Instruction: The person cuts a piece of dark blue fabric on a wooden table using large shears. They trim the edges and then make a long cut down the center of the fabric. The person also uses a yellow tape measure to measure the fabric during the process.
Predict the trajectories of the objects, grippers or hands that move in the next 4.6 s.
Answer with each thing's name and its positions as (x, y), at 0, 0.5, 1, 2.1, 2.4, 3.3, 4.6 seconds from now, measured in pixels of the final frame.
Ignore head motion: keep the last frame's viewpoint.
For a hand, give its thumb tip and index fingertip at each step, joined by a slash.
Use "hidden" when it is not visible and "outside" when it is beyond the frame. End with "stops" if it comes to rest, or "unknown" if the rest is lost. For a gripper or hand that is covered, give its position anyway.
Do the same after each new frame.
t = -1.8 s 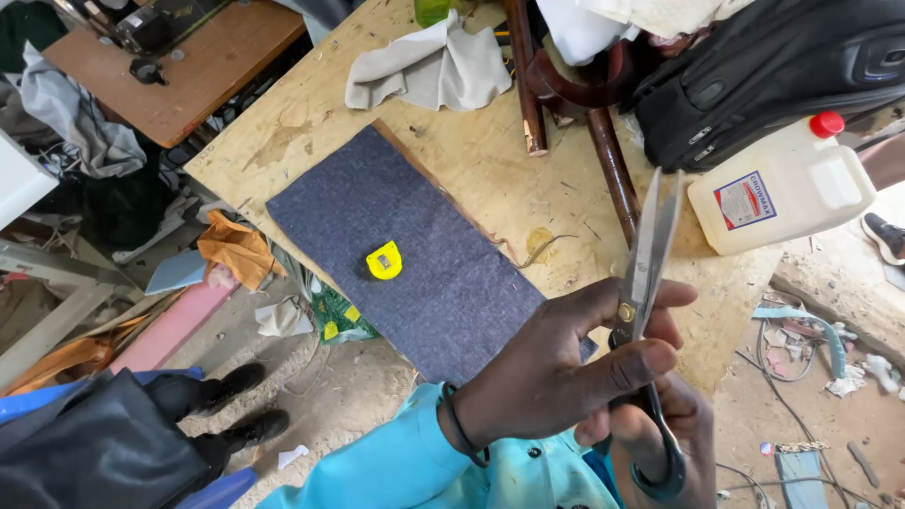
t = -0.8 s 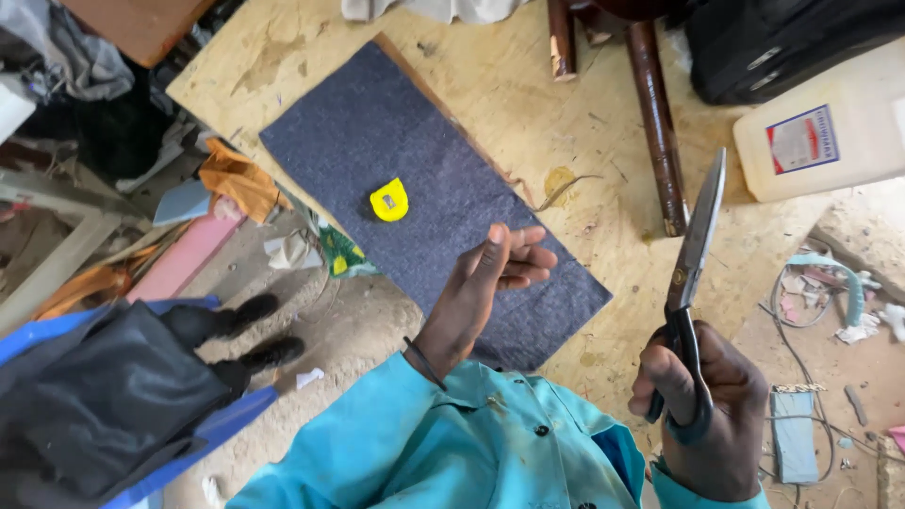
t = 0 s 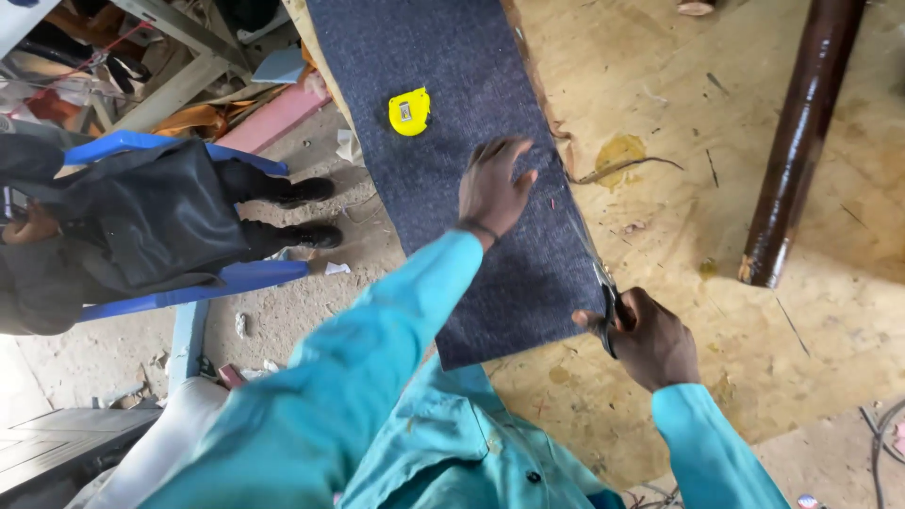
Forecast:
large black-handled shears: (604, 279) (577, 207) (574, 187) (565, 161) (570, 161) (558, 134) (544, 101)
left hand: (531, 171)/(529, 142) (551, 125)/(556, 132) (574, 122)/(577, 129) (536, 133)/(500, 83) (537, 132)/(501, 82) (538, 136)/(501, 82) (506, 35)/(496, 2)
right hand: (580, 317)/(622, 330) (552, 234)/(599, 255) (552, 208)/(582, 226) (543, 190)/(581, 205) (551, 195)/(579, 208) (539, 163)/(571, 181) (524, 122)/(560, 151)

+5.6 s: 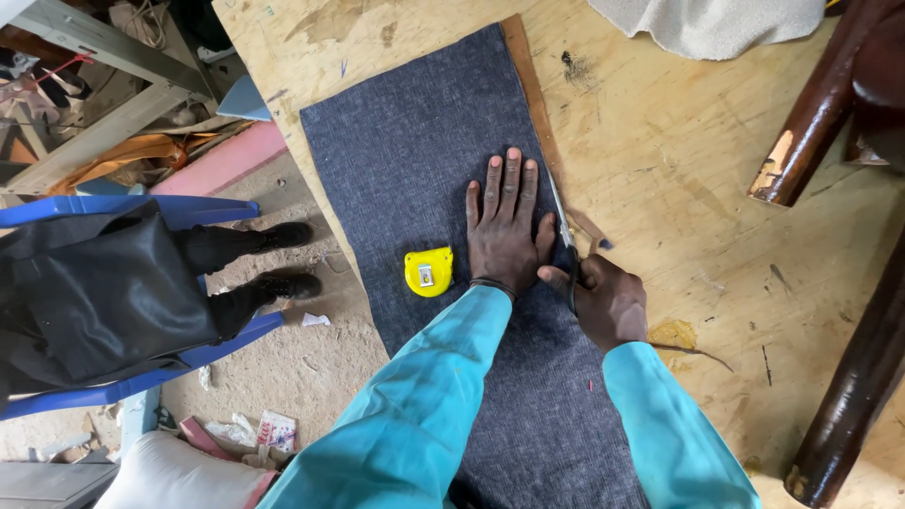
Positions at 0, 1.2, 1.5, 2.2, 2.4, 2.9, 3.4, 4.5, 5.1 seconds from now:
large black-handled shears: (568, 240) (566, 225) (565, 216) (556, 203) (554, 192) (557, 184) (549, 170) (537, 129) (530, 119)
left hand: (552, 211)/(532, 161) (553, 211)/(532, 160) (554, 212)/(532, 159) (553, 214)/(531, 161) (552, 215)/(529, 162) (504, 125)/(499, 91) (523, 120)/(508, 66) stops
right hand: (545, 269)/(579, 296) (544, 260)/(578, 282) (542, 256)/(577, 269) (534, 232)/(563, 247) (518, 218)/(560, 239) (528, 212)/(562, 238) (529, 198)/(564, 226) (518, 166)/(560, 191) (504, 151)/(544, 181)

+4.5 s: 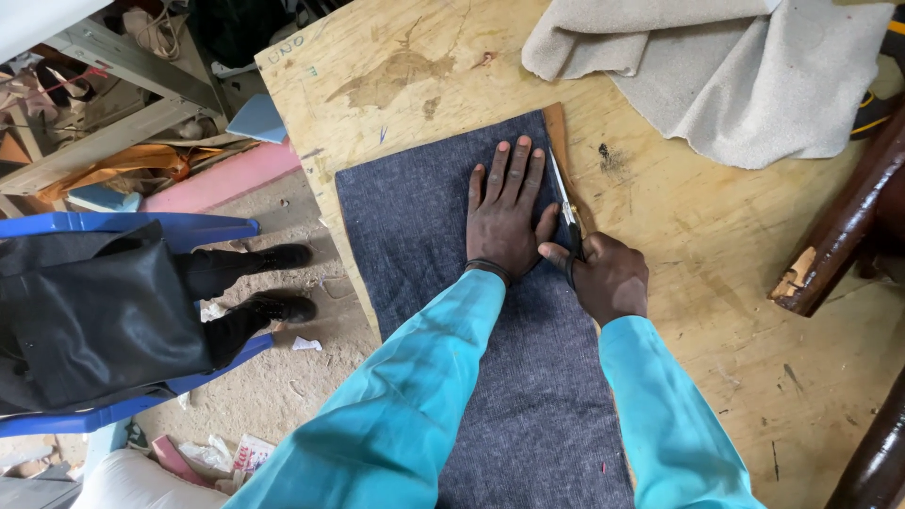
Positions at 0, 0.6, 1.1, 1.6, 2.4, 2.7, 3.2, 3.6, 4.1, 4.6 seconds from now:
large black-handled shears: (568, 212) (564, 204) (559, 189) (559, 175) (561, 162) (633, 238) outside outside outside outside
dark blue fabric piece: (506, 336) (506, 336) (506, 336) (506, 336) (506, 336) (506, 336) (506, 336) (505, 373) (509, 391) (511, 393)
yellow tape measure: (452, 345) (452, 345) (452, 345) (452, 345) (452, 345) (452, 345) (452, 345) (463, 356) (460, 326) (462, 333)
thin brown fabric strip: (585, 219) (585, 219) (585, 219) (585, 219) (585, 219) (598, 255) (617, 284) stops
left hand: (559, 201)/(542, 149) (557, 201)/(541, 150) (557, 202)/(541, 150) (554, 205)/(541, 151) (557, 204)/(539, 151) (559, 204)/(542, 152) (562, 222)/(544, 159) (477, 363)/(472, 301) (459, 331)/(461, 282) (464, 344)/(461, 295)
right hand: (547, 246)/(586, 273) (537, 233)/(571, 262) (534, 213)/(568, 246) (534, 197)/(569, 220) (571, 209)/(561, 209) (606, 257)/(610, 280) outside outside outside outside

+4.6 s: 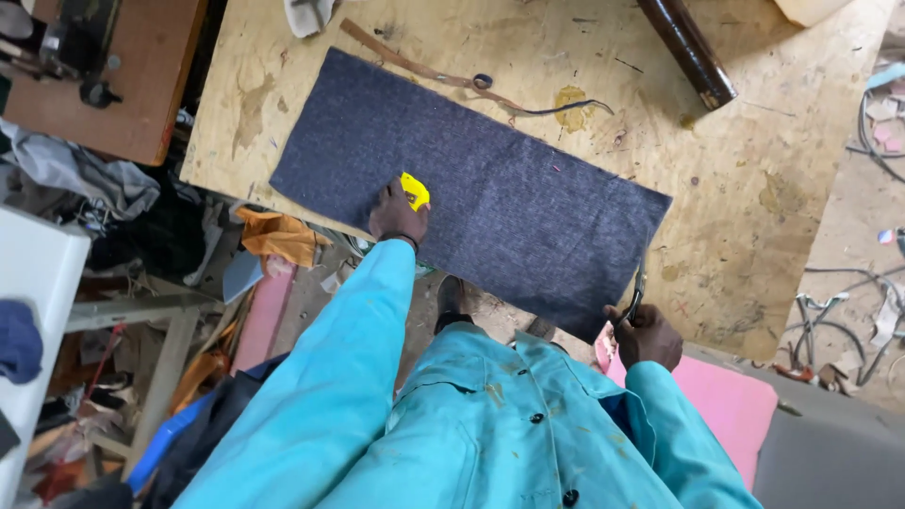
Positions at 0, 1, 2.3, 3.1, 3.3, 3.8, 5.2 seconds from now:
large black-handled shears: (638, 286) (671, 272) (524, 309) (516, 321) (511, 323) stops
dark blue fabric piece: (470, 191) (486, 195) (512, 194) stops
yellow tape measure: (413, 192) (397, 192) (384, 153) stops
left hand: (428, 206)/(397, 182) (410, 204)/(382, 171) (399, 175)/(356, 135) (470, 259)/(465, 269) (463, 257)/(459, 268) (465, 260)/(470, 263) (484, 264)/(470, 271)
right hand: (604, 313)/(627, 321) (643, 303)/(657, 306) (497, 329)/(508, 344) (491, 340)/(505, 356) (489, 347)/(502, 361) (493, 345)/(508, 369) (490, 344)/(505, 368)

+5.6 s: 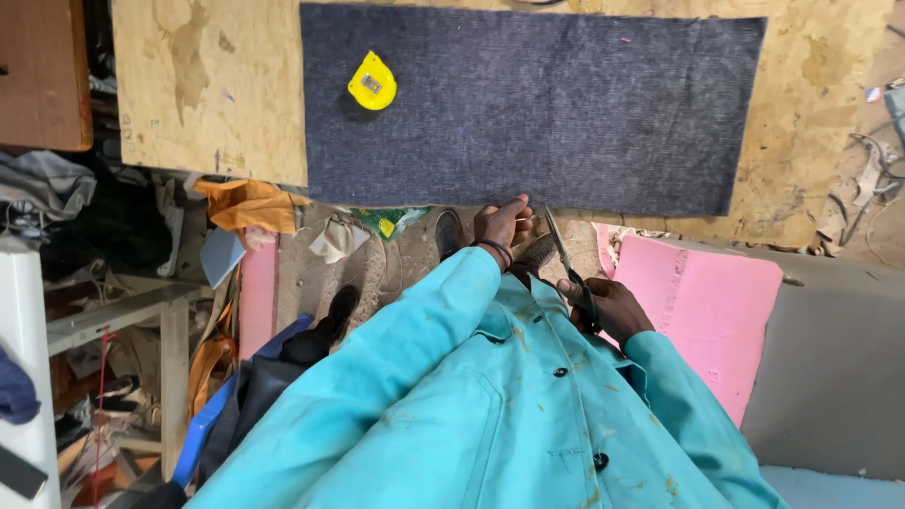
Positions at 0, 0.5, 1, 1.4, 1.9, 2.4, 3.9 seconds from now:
large black-handled shears: (567, 264) (641, 217) (747, 174) (750, 153) (753, 159) (766, 161) (743, 15)
left hand: (527, 197)/(525, 209) (527, 198)/(532, 213) (584, 194)/(586, 218) (593, 195)/(602, 221) (656, 194)/(664, 210) (698, 200)/(699, 209) (699, 219)/(690, 228)
right hand: (554, 286)/(569, 308) (641, 255)/(657, 266) (762, 205)/(780, 211) (765, 187)/(792, 186) (785, 193)/(815, 173) (802, 181)/(831, 161) (760, 59)/(780, 30)

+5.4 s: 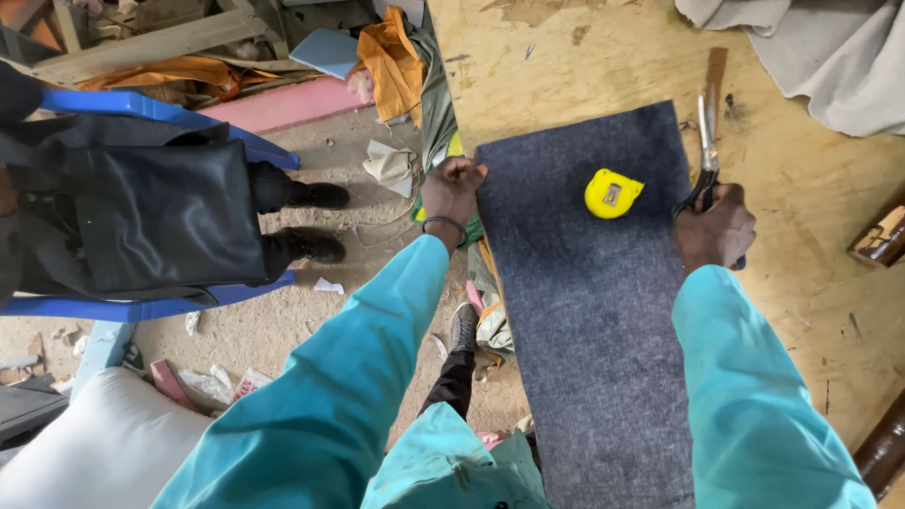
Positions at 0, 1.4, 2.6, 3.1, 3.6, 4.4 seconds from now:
large black-handled shears: (708, 161) (556, 474) (538, 412) (535, 407) (533, 405) (532, 375)
dark blue fabric piece: (601, 346) (606, 284) (604, 281) (602, 286) (600, 286) (608, 286)
left hand: (483, 169)/(476, 178) (517, 326)/(512, 322) (516, 323)/(516, 329) (516, 329)/(517, 333) (514, 328)/(514, 333) (523, 322)/(522, 327)
right hand: (696, 209)/(706, 201) (547, 493)/outside (532, 428)/(535, 454) (526, 419)/(534, 450) (523, 430)/(535, 447) (515, 397)/(532, 423)

